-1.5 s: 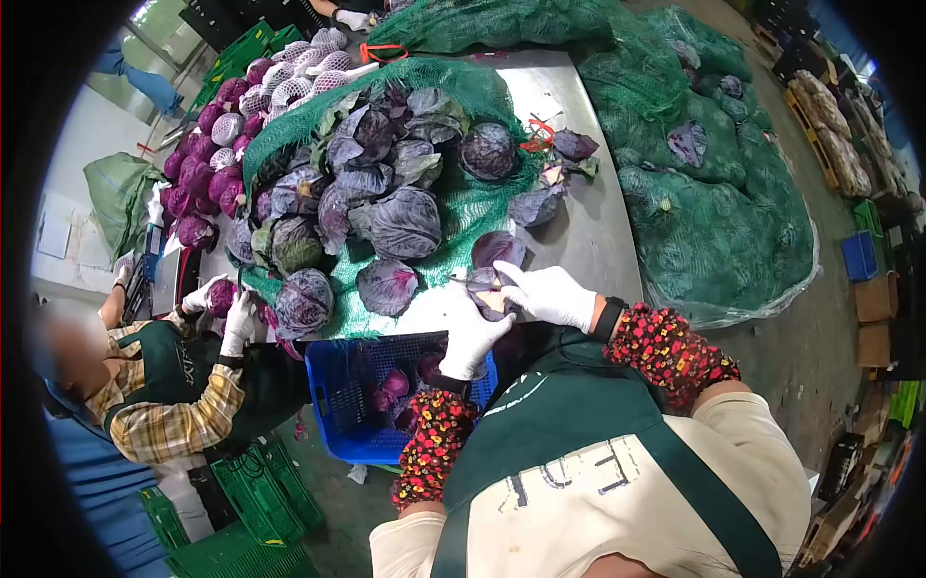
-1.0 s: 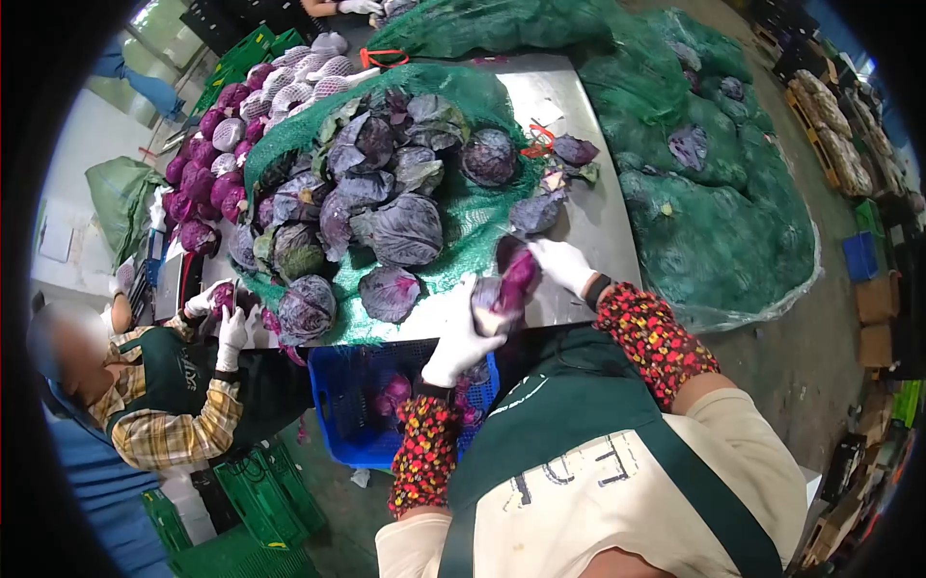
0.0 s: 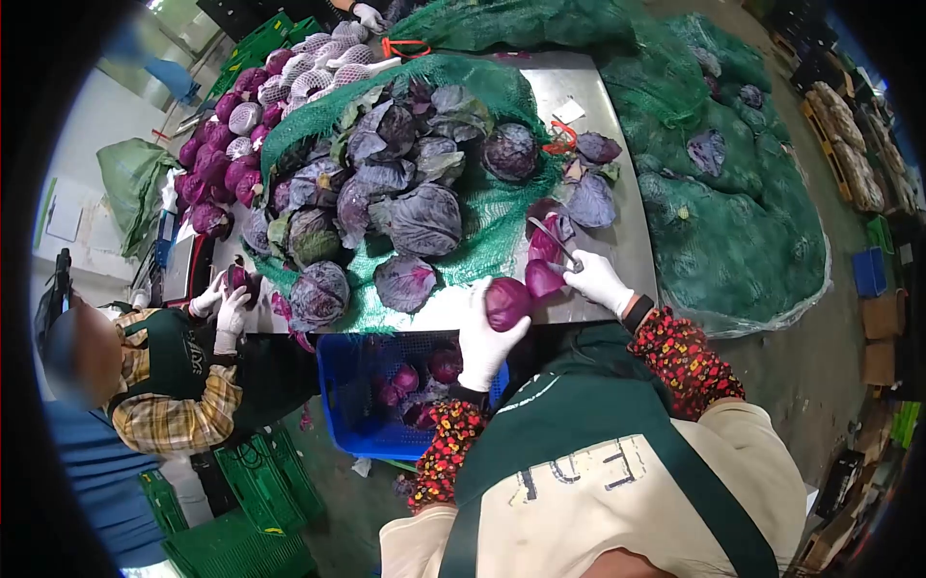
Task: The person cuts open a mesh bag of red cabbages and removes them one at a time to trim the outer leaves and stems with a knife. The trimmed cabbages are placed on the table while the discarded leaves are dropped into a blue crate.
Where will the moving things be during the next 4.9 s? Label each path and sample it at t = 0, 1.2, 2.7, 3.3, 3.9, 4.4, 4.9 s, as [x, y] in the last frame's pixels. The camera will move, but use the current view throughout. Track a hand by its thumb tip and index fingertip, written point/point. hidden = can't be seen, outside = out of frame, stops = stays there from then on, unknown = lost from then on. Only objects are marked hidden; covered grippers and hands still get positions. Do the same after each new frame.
small red cabbage: [506, 303] [490, 317] [487, 295] [510, 277] [499, 282] [513, 286] [519, 286]
curved knife: [557, 244] [516, 279] hidden [527, 243] [521, 255] [536, 245] [541, 242]
left hand: [524, 324]/[490, 281] [467, 316]/[454, 302] [498, 322]/[456, 282] [521, 304]/[480, 254] [517, 306]/[477, 262] [524, 314]/[495, 261] [533, 312]/[498, 258]
right hand: [566, 274]/[574, 275] [505, 301]/[499, 291] [543, 253]/[553, 229] [533, 278]/[535, 266] [512, 281]/[523, 272] [547, 262]/[552, 264] [527, 273]/[527, 260]

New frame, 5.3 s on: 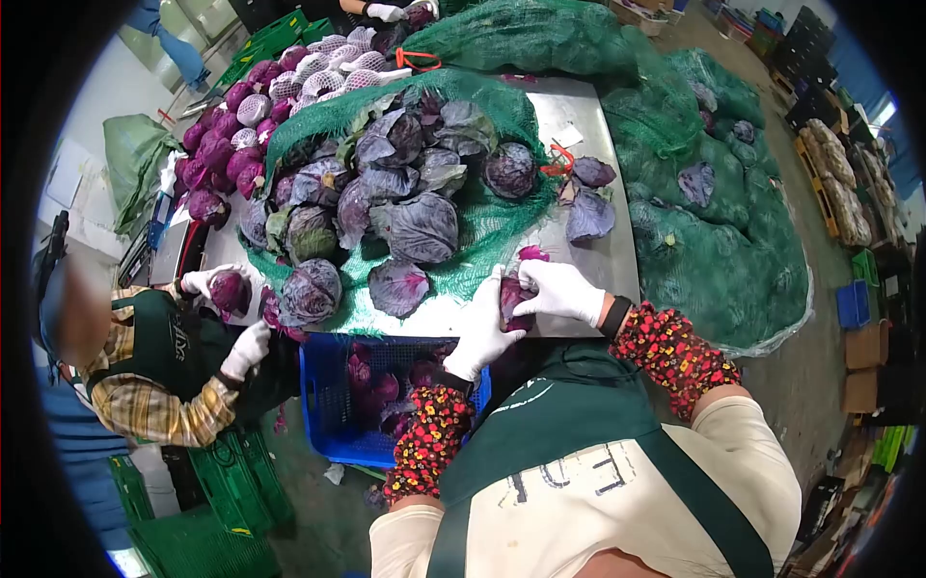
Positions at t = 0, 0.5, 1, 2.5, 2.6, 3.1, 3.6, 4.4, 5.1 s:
small red cabbage: [515, 303] [492, 314] [452, 327] [373, 336] [363, 328] [243, 185] hidden hidden hidden
large red cabbage: [422, 228] [422, 228] [422, 228] [422, 228] [422, 228] [422, 228] [422, 228] [422, 228] [433, 246]
curved knife: [540, 255] [546, 251] [556, 241] hidden [430, 350] [515, 253] [478, 287] [418, 343] [529, 261]
bunch of magenta leaf scraps: [532, 256] [527, 276] [529, 275] [520, 285] [520, 285] [520, 285] [520, 285] hidden hidden
left hand: [523, 331]/[498, 269] [489, 348]/[482, 293] [419, 322]/[430, 303] [337, 349]/[372, 317] [323, 337]/[359, 305] [268, 199]/[222, 190] [428, 145]/[425, 123] [334, 352]/[336, 336] [434, 243]/[424, 219]
right hand: [517, 308]/[527, 283] [538, 282]/[546, 285] [543, 268]/[550, 270] [439, 410]/[426, 392] [437, 382]/[423, 357] [510, 283]/[505, 278] [580, 161]/[579, 156] [439, 352]/[419, 333] [527, 282]/[532, 277]

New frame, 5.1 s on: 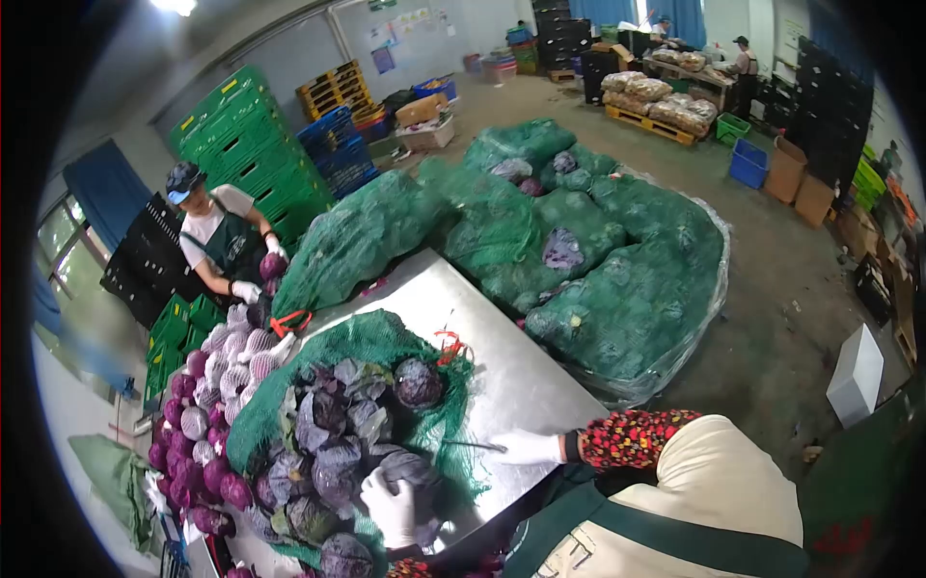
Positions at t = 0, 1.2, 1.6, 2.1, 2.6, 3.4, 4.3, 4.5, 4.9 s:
large red cabbage: [405, 483] [472, 515] [473, 505] [475, 514] [473, 508] [454, 524] outside [419, 577] [462, 505]
curved knife: [480, 445] hidden hidden [479, 501] [479, 479] [455, 479] [457, 472] stops
large blue-gray cabbage leaf: hidden [400, 500] [457, 431] [475, 429] [475, 429] [475, 429] [480, 425] [460, 500] hidden
left hand: [403, 483]/[383, 471] [486, 514]/[431, 511] [495, 519]/[445, 513] [483, 518]/[428, 511] [482, 504]/[429, 501] [455, 531]/[419, 533] outside outside/[403, 571] [474, 522]/[423, 506]
right hand: [491, 461]/[493, 453] [432, 490]/[430, 482] [469, 434]/[474, 423] [499, 497]/[488, 489] [499, 480]/[492, 475] [480, 483]/[463, 472] [488, 402]/[478, 386] [484, 495]/[478, 490] [470, 488]/[467, 482]

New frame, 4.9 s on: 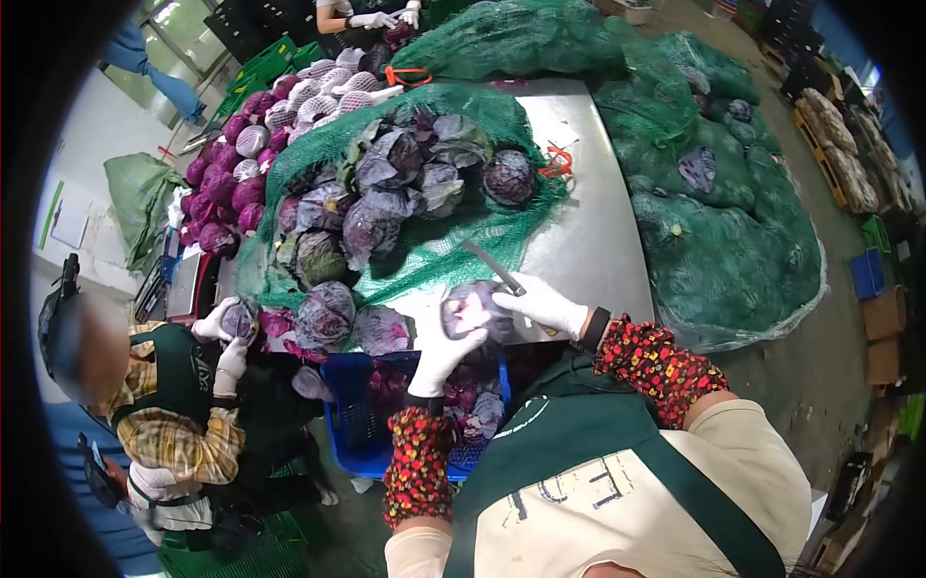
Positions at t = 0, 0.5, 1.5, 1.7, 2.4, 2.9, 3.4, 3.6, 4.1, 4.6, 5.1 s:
large red cabbage: [476, 314] [488, 299] [484, 318] [491, 302] [502, 280] [511, 295] [502, 302] [508, 301] [509, 294] [526, 301] [522, 300]
curved knife: [501, 272] hidden hidden [502, 265] [525, 263] hidden hidden hidden [502, 282] [530, 237] [529, 276]
left hand: [479, 336]/[441, 290] [504, 320]/[456, 278] [480, 359]/[458, 303] [487, 314]/[452, 277] [527, 296]/[474, 262] [532, 307]/[482, 272] [525, 323]/[475, 281] [522, 326]/[477, 275] [533, 312]/[492, 278] [539, 331]/[497, 281] [539, 327]/[500, 279]
right hand: [499, 298]/[497, 292] [515, 288]/[509, 263] [528, 269]/[530, 238] [511, 294]/[518, 278] [534, 291]/[539, 288] [532, 288]/[534, 274] [544, 263]/[544, 246] [528, 290]/[518, 269] [526, 288]/[520, 264] [543, 247]/[546, 247] [537, 303]/[546, 270]

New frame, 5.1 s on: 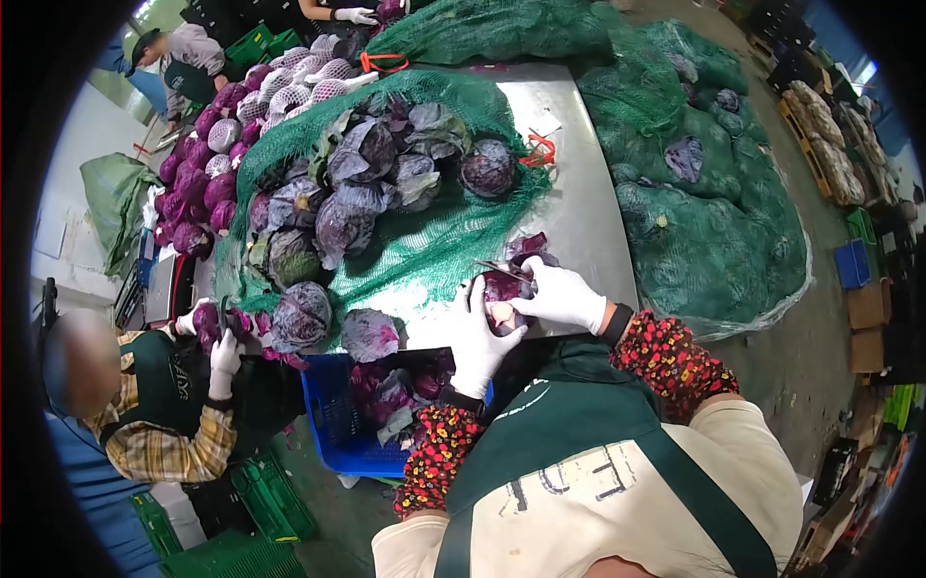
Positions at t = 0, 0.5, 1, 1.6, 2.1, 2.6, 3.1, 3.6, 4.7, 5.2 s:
large red cabbage: [503, 301] [509, 306] [509, 311] [465, 315] [472, 328] [431, 345] [464, 321] [477, 334] [461, 334] [480, 317]
curved knife: [511, 275] [521, 267] [523, 270] [525, 252] [468, 277] [463, 254] [458, 279] hidden [492, 284] [520, 244]
torn magenta cabbage leaf: hidden [510, 242] [509, 242] [483, 253] [467, 257] [450, 252] [515, 231] stops
left hand: [522, 328]/[480, 279] [528, 329]/[489, 281] [528, 336]/[487, 289] [475, 342]/[431, 294] [486, 357]/[443, 311] [452, 364]/[406, 332] [492, 342]/[439, 314] [499, 361]/[447, 315] [488, 354]/[427, 333] [423, 331]/[454, 297]
right hand: [519, 304]/[529, 267] [530, 298]/[539, 287] [530, 301]/[543, 295] [531, 279]/[537, 274] [469, 293]/[488, 282] [477, 267]/[484, 262] [468, 302]/[479, 290] [501, 296]/[507, 267] [495, 297]/[480, 304] [520, 292]/[480, 256]

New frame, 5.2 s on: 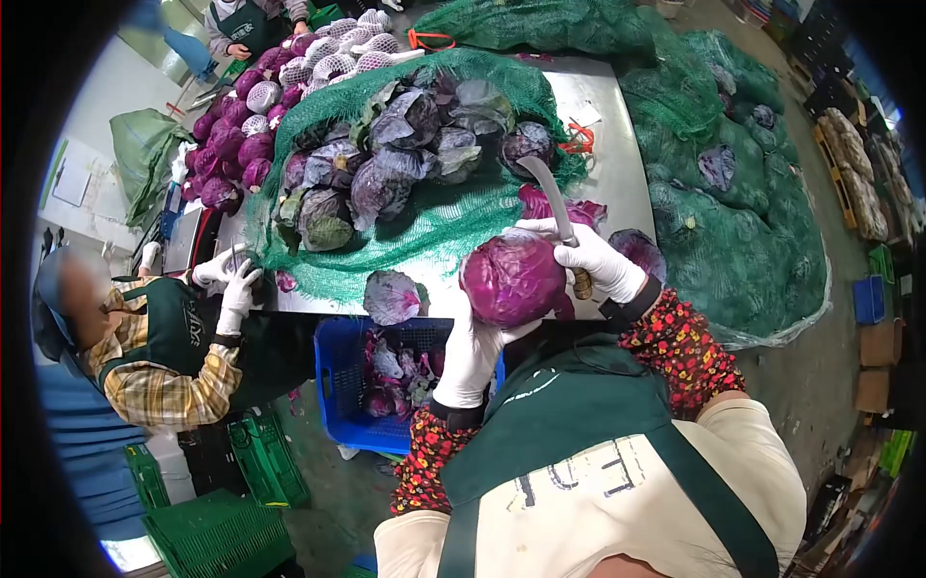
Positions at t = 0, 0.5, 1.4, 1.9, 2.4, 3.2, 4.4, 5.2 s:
large red cabbage: [512, 280] [526, 303] [513, 281] [522, 271] [496, 296] [509, 277] [491, 290] [521, 288]
curved knife: [558, 212] [510, 227] [507, 266] [522, 242] [538, 230] [518, 249] [534, 239] [514, 256]
left hand: [454, 287]/[487, 260] [511, 357]/[442, 253] [532, 302]/[489, 261] [541, 282]/[498, 247] [512, 325]/[467, 282] [533, 297]/[481, 265] [509, 311]/[463, 285] [533, 318]/[494, 266]
right hand: [555, 256]/[517, 223] [521, 258]/[501, 275] [532, 288]/[530, 257] [537, 261]/[536, 252] [545, 240]/[555, 234] [531, 278]/[527, 260] [546, 267]/[550, 264] [530, 289]/[521, 270]

